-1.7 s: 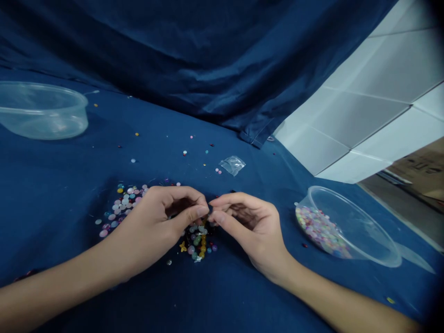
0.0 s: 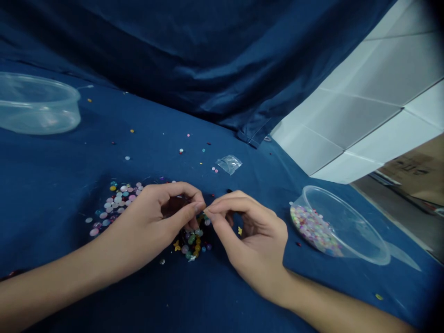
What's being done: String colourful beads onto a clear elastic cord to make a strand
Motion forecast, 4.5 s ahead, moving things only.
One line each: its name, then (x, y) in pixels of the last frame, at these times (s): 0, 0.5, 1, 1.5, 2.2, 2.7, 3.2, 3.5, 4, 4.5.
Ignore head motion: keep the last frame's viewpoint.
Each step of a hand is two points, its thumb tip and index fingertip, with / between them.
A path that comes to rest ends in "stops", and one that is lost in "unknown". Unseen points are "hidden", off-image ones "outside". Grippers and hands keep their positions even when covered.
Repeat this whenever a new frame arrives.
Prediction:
right hand: (213, 213)/(210, 216) (205, 215)/(202, 213) (202, 211)/(208, 193) (201, 210)/(204, 198) (201, 212)/(203, 199) stops

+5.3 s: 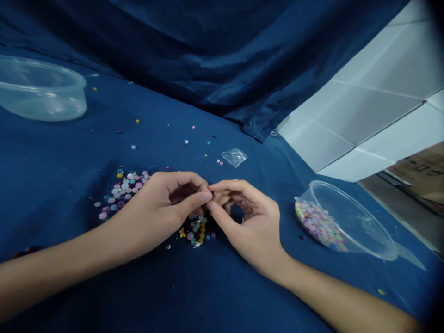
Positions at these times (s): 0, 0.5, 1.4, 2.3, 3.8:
right hand: (212, 202)/(208, 191) (209, 202)/(207, 190) (207, 204)/(208, 191) (206, 204)/(209, 192) (202, 208)/(206, 192)

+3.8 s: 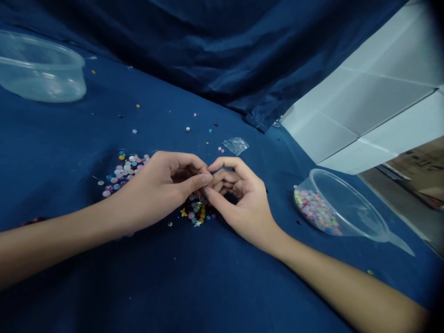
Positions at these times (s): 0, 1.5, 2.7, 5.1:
left hand: (215, 175)/(216, 185) (214, 179)/(212, 187) (215, 178)/(214, 188) (213, 167)/(213, 175)
right hand: (204, 188)/(208, 172) (202, 189)/(209, 177) (211, 181)/(211, 172) unknown

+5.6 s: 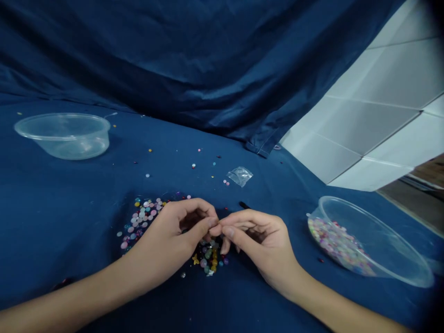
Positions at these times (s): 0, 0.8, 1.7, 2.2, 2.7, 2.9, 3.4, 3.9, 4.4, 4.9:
right hand: (224, 227)/(220, 226) (228, 222)/(220, 231) (231, 241)/(220, 237) (231, 249)/(215, 235) (226, 232)/(211, 233) (229, 230)/(216, 232) (235, 233)/(222, 234) (233, 248)/(219, 231) stops

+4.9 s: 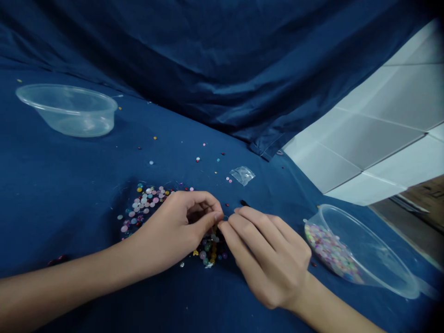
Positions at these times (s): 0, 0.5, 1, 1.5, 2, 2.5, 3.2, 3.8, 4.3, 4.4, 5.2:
clear elastic cord with beads: (222, 219) (219, 221) (220, 220) (225, 216) (221, 217) (222, 216) (223, 214) (224, 214) (229, 213) (228, 213) (223, 220)
left hand: (226, 215)/(225, 226) (225, 211)/(226, 223) (225, 210)/(226, 224) (225, 212)/(225, 223) (224, 211)/(225, 224) (225, 211)/(226, 223) (225, 208)/(225, 220) (226, 207)/(224, 221) (223, 204)/(220, 214) (225, 204)/(221, 213) (228, 205)/(219, 214)
right hand: (236, 242)/(221, 224) (232, 223)/(219, 223) (226, 222)/(226, 225) (234, 214)/(232, 204) (220, 218)/(222, 208) (221, 214)/(224, 211) (227, 212)/(228, 211) (231, 219)/(225, 211) (244, 221)/(235, 216) (245, 220)/(236, 216) (226, 226)/(219, 227)

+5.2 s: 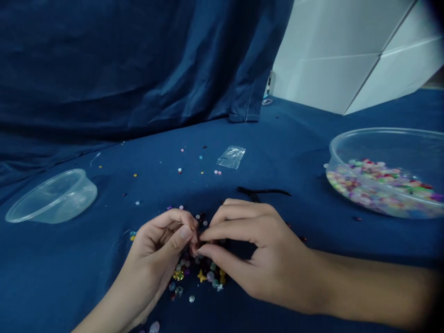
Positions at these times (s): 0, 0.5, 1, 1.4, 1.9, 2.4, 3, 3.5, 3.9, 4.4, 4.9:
clear elastic cord with beads: (196, 240) (197, 240) (199, 239) (201, 236) (201, 232) (198, 236) (200, 233) (197, 224) (198, 225) (199, 221) (199, 221)
left hand: (196, 220)/(193, 234) (196, 225)/(195, 229) (196, 223)/(195, 228) (197, 222)/(196, 226) (197, 221)/(195, 231) (197, 221)/(194, 227) stops
right hand: (203, 246)/(194, 251) (200, 250)/(206, 259) (204, 240)/(199, 248) (208, 237)/(203, 248) (212, 233)/(206, 242) (201, 240)/(196, 243) (209, 234)/(206, 248) (205, 222)/(200, 238) (207, 222)/(200, 237) (211, 214)/(204, 229) (212, 212)/(207, 228)

